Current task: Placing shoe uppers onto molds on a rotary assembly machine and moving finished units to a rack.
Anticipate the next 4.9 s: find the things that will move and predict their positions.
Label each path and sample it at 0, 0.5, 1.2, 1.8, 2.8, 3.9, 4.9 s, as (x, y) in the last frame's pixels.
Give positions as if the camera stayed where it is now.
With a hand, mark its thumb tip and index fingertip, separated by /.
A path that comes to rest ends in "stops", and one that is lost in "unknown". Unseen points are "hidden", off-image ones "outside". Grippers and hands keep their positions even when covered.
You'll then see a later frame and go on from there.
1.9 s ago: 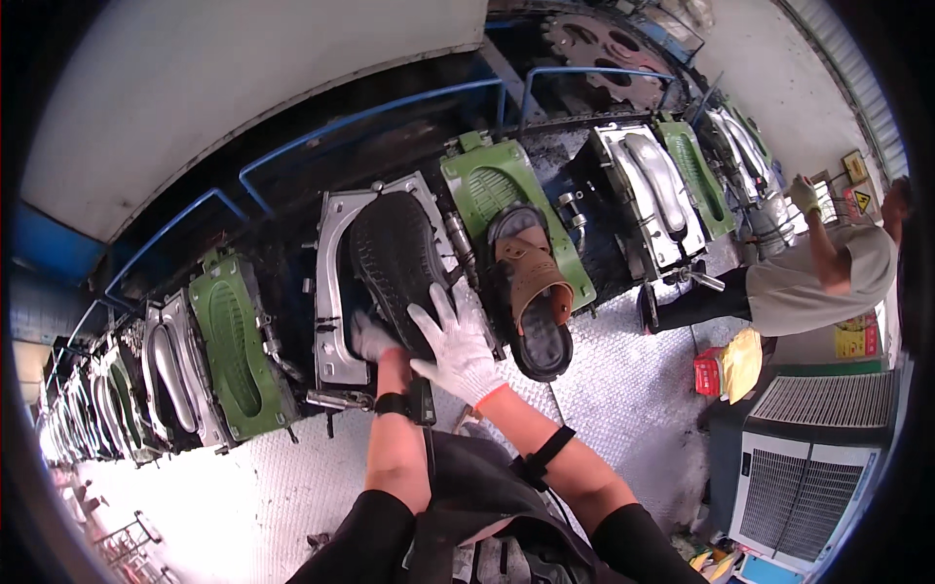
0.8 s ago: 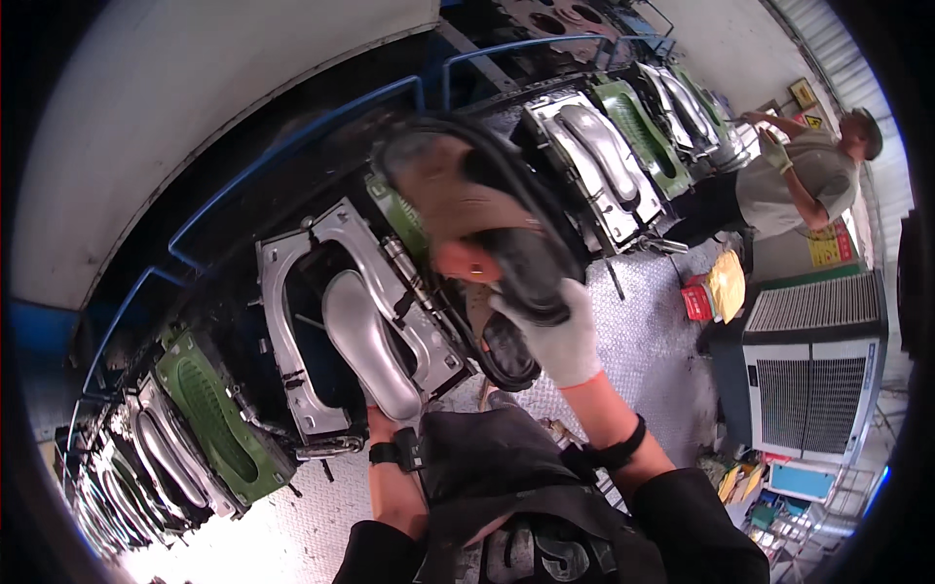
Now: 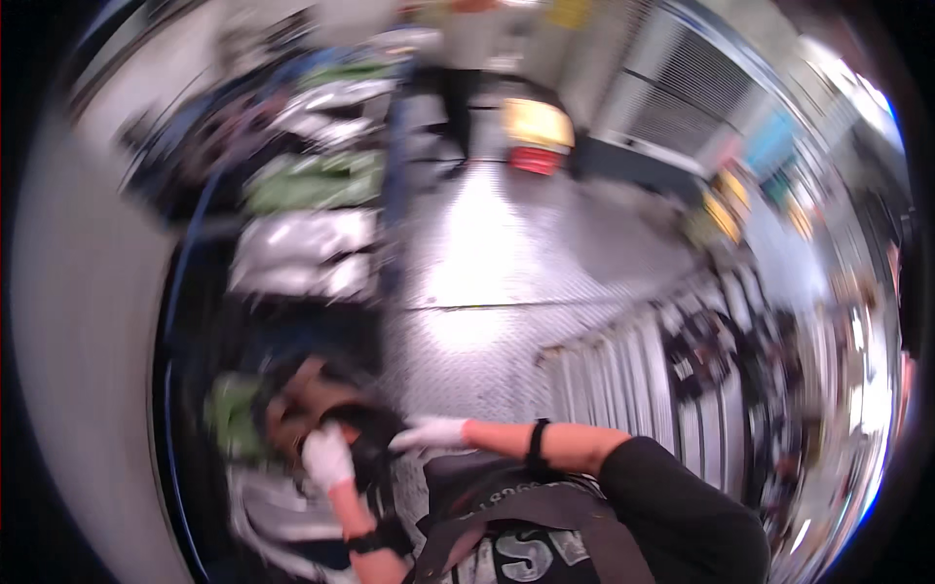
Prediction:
brown sandal with black sole: (297, 423) (659, 421) (681, 466) hidden hidden hidden hidden
brown sandal with black sole: (336, 400) (645, 472) (671, 488) hidden hidden hidden hidden
wheeled metal shoe rack: (665, 394) (665, 394) (665, 394) (699, 504) (699, 504) (713, 521) outside
left hand: (334, 419)/(345, 437) (608, 471)/(618, 452) (687, 467)/(682, 455) (680, 408)/(677, 398) (681, 246)/(671, 239) (690, 320)/(666, 307) outside
right hand: (395, 445)/(395, 440) (609, 479)/(607, 466) outside (638, 546)/(636, 539) (645, 571)/(648, 570) (681, 574)/(677, 570) outside

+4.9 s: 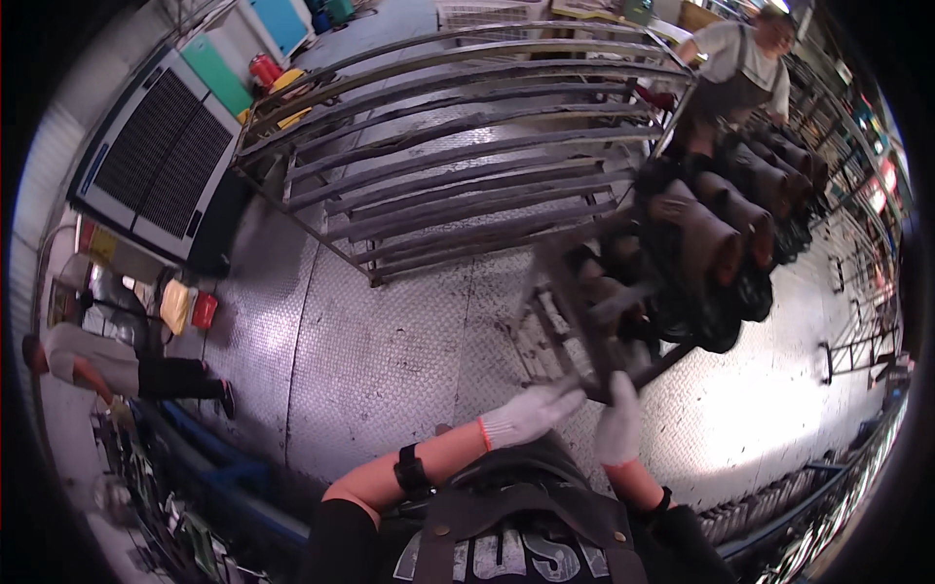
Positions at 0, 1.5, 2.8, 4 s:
brown sandal with black sole: hidden hidden (172, 519) (183, 537)
wheeled metal shoe rack: (453, 153) (342, 216) (215, 304) hidden
left hand: (575, 397)/(579, 382) (291, 245)/(290, 235) (271, 424)/(280, 423) (241, 534)/(237, 529)
right hand: (615, 375)/(630, 343) (511, 160)/(523, 133) (235, 284)/(231, 263) (198, 512)/(190, 523)

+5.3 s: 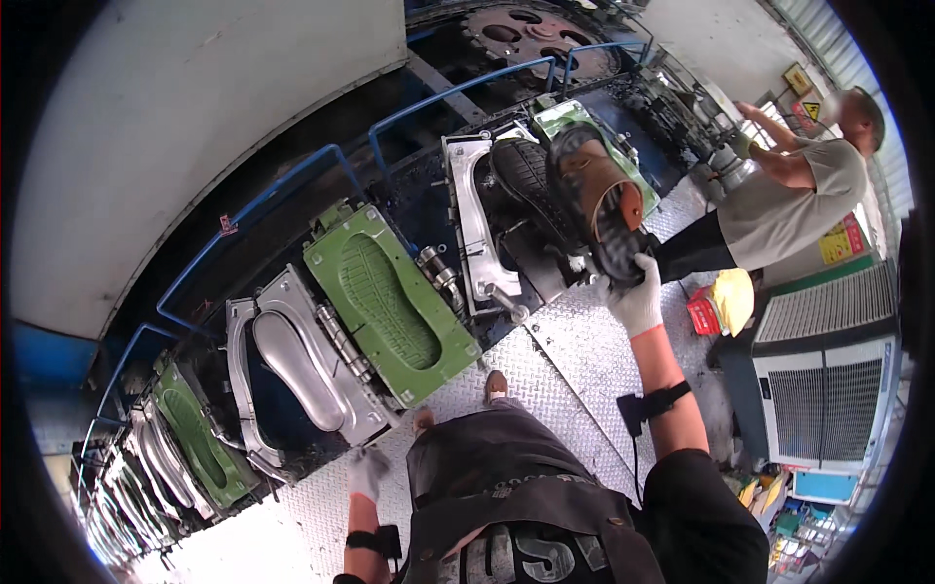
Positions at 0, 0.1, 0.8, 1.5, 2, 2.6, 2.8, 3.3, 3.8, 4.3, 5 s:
brown sandal with black sole: (600, 199) (610, 187) (611, 183) (611, 183) (611, 183) (606, 177) (667, 171) (839, 382) (810, 501) (845, 418) hidden
brown sandal with black sole: (529, 187) (529, 187) (529, 187) (537, 162) (640, 172) (633, 175) (686, 180) (847, 405) (811, 513) (837, 443) hidden
silver metal shoe last: hidden hidden hidden (557, 262) (542, 199) (568, 189) stops
left hand: (364, 446)/(372, 442) (443, 451)/(451, 453) (470, 253)/(459, 253) (521, 294)/(522, 288) (508, 261)/(500, 249) (562, 297)/(555, 292) (551, 294)/(545, 291) (587, 295)/(582, 301) (672, 290)/(661, 293) (660, 218)/(665, 225) (652, 215)/(638, 214)
right hand: (635, 254)/(608, 242) (641, 228)/(618, 219) (613, 259)/(603, 246) (562, 206)/(565, 161) (671, 201)/(651, 198) (618, 178)/(620, 183) (683, 189)/(684, 182) (837, 411)/(841, 411) (802, 522)/(794, 522) (835, 367)/(838, 364) (679, 159)/(679, 133)

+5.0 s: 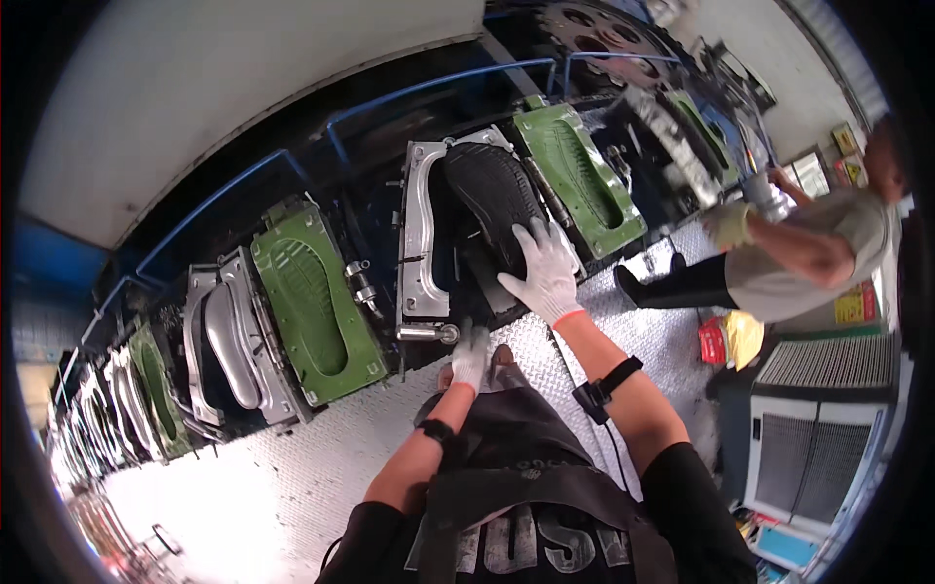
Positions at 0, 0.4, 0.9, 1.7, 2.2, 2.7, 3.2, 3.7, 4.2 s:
brown sandal with black sole: (497, 204) (488, 206) (486, 208) (620, 156) (712, 161) (721, 157) stops
brown sandal with black sole: hidden (669, 148) (669, 148) (669, 148) (669, 148) (669, 148) (663, 148) (659, 144) (725, 130)
silver metal shoe last: hidden hidden hidden (462, 222) (500, 203) stops
left hand: (476, 338)/(466, 326) (434, 264)/(433, 263) (459, 265)/(464, 255) (419, 262)/(429, 253) (599, 334)/(597, 325) (652, 224)/(645, 220) (629, 214)/(621, 209) (621, 210)/(621, 204) (623, 230)/(621, 231)
right hand: (506, 277)/(519, 230) (513, 287)/(512, 233) (505, 292)/(504, 236) (678, 192)/(649, 184) (734, 193)/(717, 181) (714, 203)/(710, 194) (680, 199)/(678, 162) (677, 191)/(674, 156) (752, 157)/(737, 149)

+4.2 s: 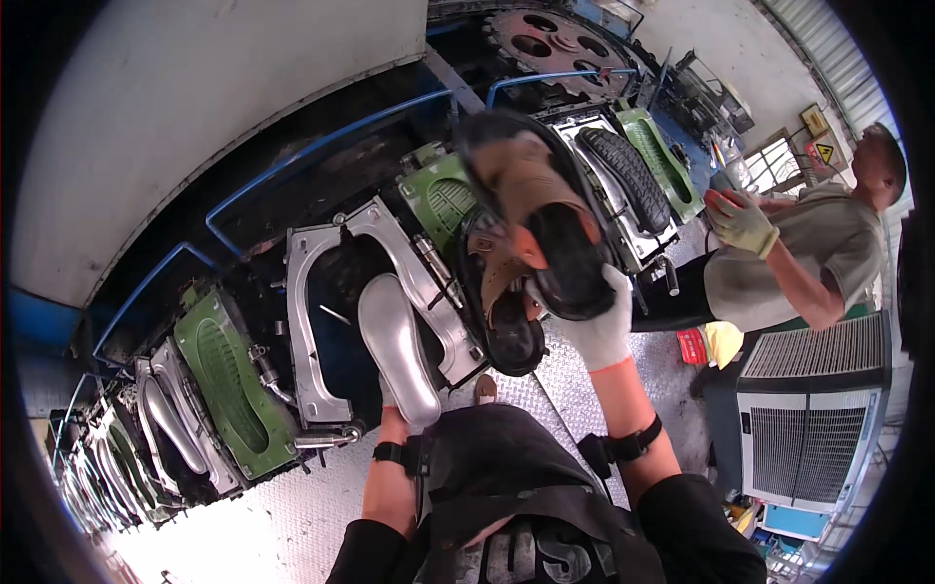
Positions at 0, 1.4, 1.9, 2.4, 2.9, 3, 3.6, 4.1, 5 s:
brown sandal with black sole: (498, 292) (684, 407) outside outside stops
brown sandal with black sole: (538, 212) (722, 420) hidden outside hidden hidden hidden hidden hidden
brown sandal with black sole: (624, 178) (624, 178) (624, 178) (624, 178) (624, 178) (624, 178) (624, 178) (624, 178) (599, 177)
silver metal shoe last: (397, 350) hidden hidden (314, 299) stops
hinged silver mold frame half: hidden hidden hidden (609, 205) (609, 205) (609, 205) (585, 200) (538, 196) (538, 196)
left hand: (390, 378)/(402, 371) (470, 395)/(462, 367) (476, 441)/(473, 441) (604, 328)/(599, 333) (599, 325)/(603, 329) (594, 317)/(600, 328) (566, 314)/(570, 312) (535, 355)/(526, 354) (549, 253)/(546, 248)
right hand: (603, 269)/(572, 246) (698, 436)/(704, 426) outside outside (766, 449)/(769, 440) (739, 366)/(740, 351) (596, 271)/(590, 287) (643, 283)/(635, 284) (608, 245)/(605, 203)

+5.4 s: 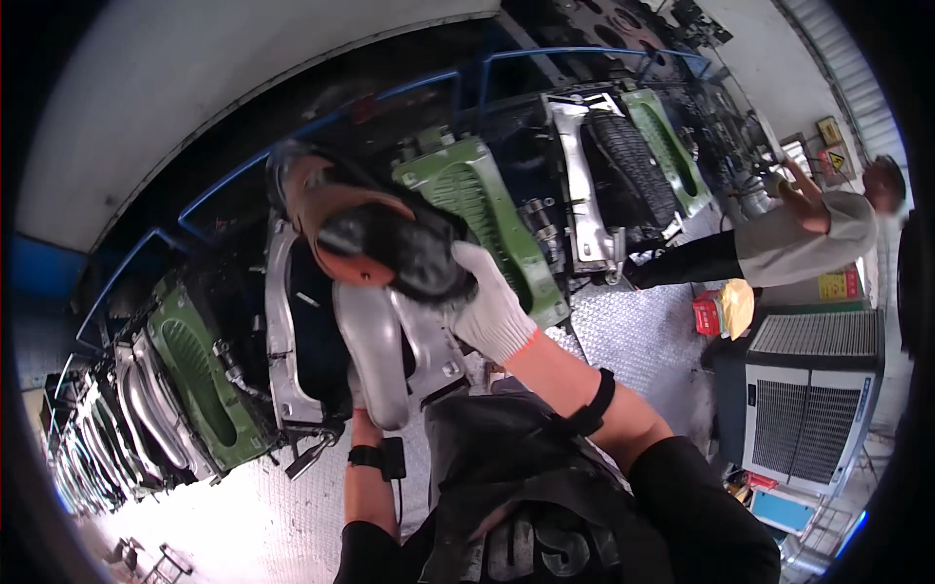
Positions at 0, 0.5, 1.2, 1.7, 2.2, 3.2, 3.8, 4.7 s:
brown sandal with black sole: (373, 226) (660, 176) (680, 177) (680, 177) (680, 177) (708, 175) (818, 454) hidden
brown sandal with black sole: (633, 168) (633, 168) (633, 168) (666, 150) (756, 133) (752, 184) (821, 485) hidden
silver metal shoe last: (373, 350) (361, 299) (365, 296) (365, 296) (365, 296) hidden hidden hidden
silver metal shoe last: hidden hidden hidden (647, 237) (669, 180) (706, 170) stops
left hand: (362, 363)/(372, 350) (348, 370)/(354, 363) (593, 235)/(576, 232) (576, 277)/(567, 265) (588, 245)/(581, 241) (655, 290)/(653, 297) (705, 323)/(699, 329) (705, 245)/(704, 240)
right hand: (456, 252)/(430, 240) (709, 227)/(675, 210) (691, 242)/(681, 243) (641, 217)/(642, 170) (743, 182)/(725, 171) (715, 194)/(711, 192) (808, 481)/(810, 484) (737, 560)/(729, 566)

